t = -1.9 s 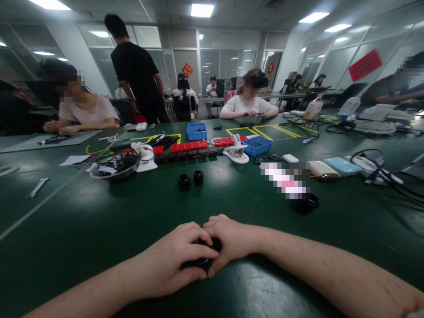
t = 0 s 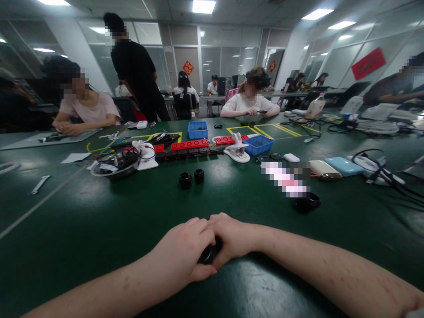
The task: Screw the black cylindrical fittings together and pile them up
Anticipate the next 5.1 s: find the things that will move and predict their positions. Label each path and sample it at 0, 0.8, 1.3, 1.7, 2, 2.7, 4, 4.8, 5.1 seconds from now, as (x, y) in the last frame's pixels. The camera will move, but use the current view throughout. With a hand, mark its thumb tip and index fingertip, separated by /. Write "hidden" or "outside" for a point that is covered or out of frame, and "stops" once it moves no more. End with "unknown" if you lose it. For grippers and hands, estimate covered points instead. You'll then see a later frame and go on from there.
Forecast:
black threaded cylindrical fitting: (207, 254) (207, 253) (202, 251) (203, 257) (204, 256) (198, 245) (198, 246) (201, 237) (198, 237)
black ring nut: (217, 244) (217, 244) (215, 245) (217, 244) (216, 243) (211, 244) (212, 241) stops
left hand: (211, 269)/(212, 250) (211, 269)/(212, 248) (208, 279)/(220, 240) (190, 267)/(221, 254) (198, 266)/(217, 252) (207, 264)/(197, 237) (193, 257)/(213, 244) (208, 244)/(194, 236) (204, 247)/(204, 228)
right hand: (213, 275)/(203, 249) (214, 275)/(203, 249) (213, 278)/(195, 247) (216, 274)/(201, 248) (213, 272)/(205, 251) (203, 281)/(196, 237) (204, 268)/(191, 237) (197, 260)/(205, 237) (200, 271)/(193, 232)

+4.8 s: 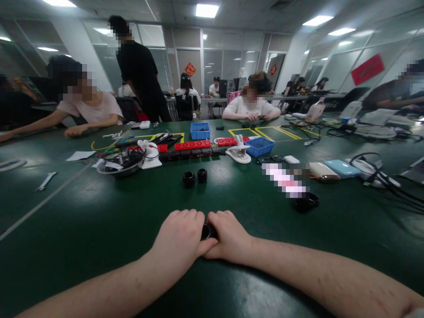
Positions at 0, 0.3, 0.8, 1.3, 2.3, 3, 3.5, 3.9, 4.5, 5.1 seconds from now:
left hand: (213, 238)/(199, 231) (210, 240)/(210, 223) (201, 243)/(216, 234) (213, 240)/(200, 229) (212, 241)/(204, 231) (199, 243)/(217, 235) (213, 232)/(200, 226) (209, 213)/(205, 213) (200, 234)/(201, 225) (212, 230)/(192, 223)
right hand: (202, 254)/(209, 232) (205, 264)/(198, 228) (208, 257)/(205, 234) (204, 253)/(210, 232) (202, 254)/(208, 232) (210, 254)/(205, 234) (202, 251)/(211, 232) (200, 245)/(210, 234) (203, 249)/(206, 228) (200, 258)/(208, 226)

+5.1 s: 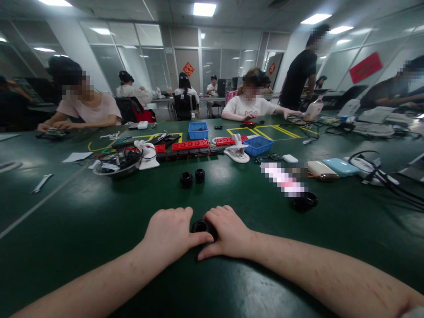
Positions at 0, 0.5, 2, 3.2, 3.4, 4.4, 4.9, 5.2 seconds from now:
black threaded cylindrical fitting: (200, 229) (203, 237) (202, 231) (199, 238) (200, 237) (194, 230) stops
black ring nut: (211, 230) (215, 229) (213, 232) (210, 225) (215, 221) (214, 226) stops
left hand: (209, 231)/(189, 224) (194, 238)/(214, 236) (199, 239)/(214, 219) (203, 250)/(204, 231) (201, 251)/(206, 230) (196, 241)/(201, 224) (196, 241)/(201, 223) (197, 241)/(201, 219)
right hand: (197, 260)/(206, 227) (207, 249)/(203, 231) (200, 263)/(196, 219) (209, 232)/(196, 216) (207, 233)/(209, 214) (212, 225)/(213, 223) (214, 230)/(211, 222) (212, 228)/(210, 220)

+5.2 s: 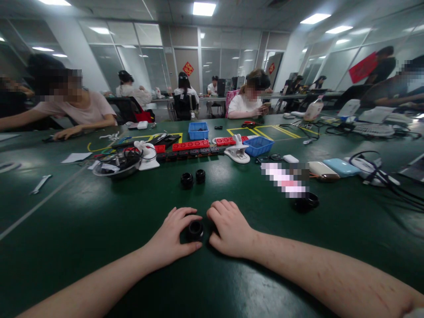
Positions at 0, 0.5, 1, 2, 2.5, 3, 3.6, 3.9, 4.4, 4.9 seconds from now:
black threaded cylindrical fitting: (195, 231) (195, 230) (195, 230) (194, 227) (222, 190) (254, 206) (335, 243) (338, 218) (328, 201) (329, 203)
black ring nut: (213, 227) hidden hidden hidden (222, 226) stops
left hand: (198, 243)/(202, 221) (197, 244)/(196, 218) (197, 243)/(196, 225) (199, 245)/(189, 197) (200, 246)/(188, 197) (201, 248)/(190, 198) (202, 249)/(193, 200) unknown
right hand: (213, 230)/(211, 221) (204, 236)/(203, 213) (203, 238)/(202, 217) (196, 230)/(190, 218) (221, 194)/(219, 186) (253, 210)/(250, 201) (334, 248)/(331, 232) (339, 219)/(338, 211) (323, 199)/(329, 194) (328, 197)/(333, 193)

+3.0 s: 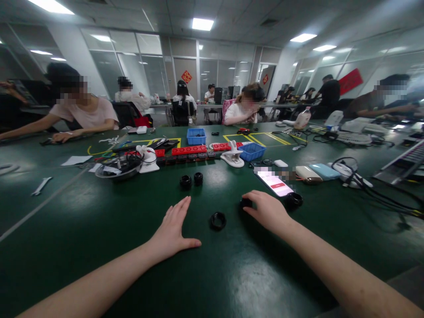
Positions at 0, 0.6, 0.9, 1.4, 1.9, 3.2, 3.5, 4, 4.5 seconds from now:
black threaded cylindrical fitting: (246, 204) (315, 236) (319, 215) (310, 200) stops
black ring nut: (217, 221) (217, 221) (217, 221) (217, 221) (217, 221) (228, 229) (275, 242) (355, 200) (320, 193)
right hand: (245, 207)/(242, 199) (312, 238)/(311, 225) (317, 215)/(318, 208) (305, 198)/(311, 194) (308, 196)/(314, 192) (228, 232)/(227, 226) (275, 244)/(273, 243) (336, 193)/(348, 193) (310, 192)/(320, 196)

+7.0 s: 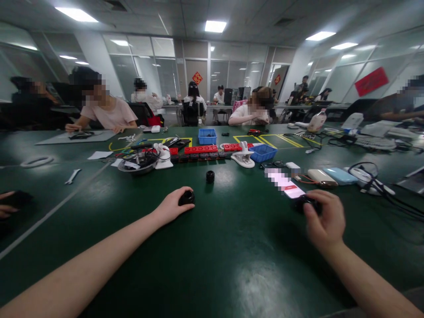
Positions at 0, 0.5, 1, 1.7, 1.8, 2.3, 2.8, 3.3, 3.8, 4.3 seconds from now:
black cylindrical fitting with nut: (187, 199) (203, 227) (219, 248) (214, 248) (213, 249) (213, 250) (216, 249) stops
left hand: (193, 204)/(193, 192) (209, 237)/(211, 218) (226, 262)/(232, 241) (215, 260)/(223, 239) (215, 260)/(223, 241) (215, 264)/(223, 239) (217, 261)/(223, 236) (216, 259)/(223, 235) (216, 262)/(222, 233) (218, 267)/(223, 233)
right hand: (307, 205)/(305, 195) (213, 237)/(207, 218) (214, 266)/(211, 236) (211, 256)/(210, 248) (212, 257)/(209, 248) (211, 262)/(211, 251) (209, 271)/(208, 241) (210, 267)/(212, 240) (211, 265)/(213, 243) (218, 270)/(208, 248)

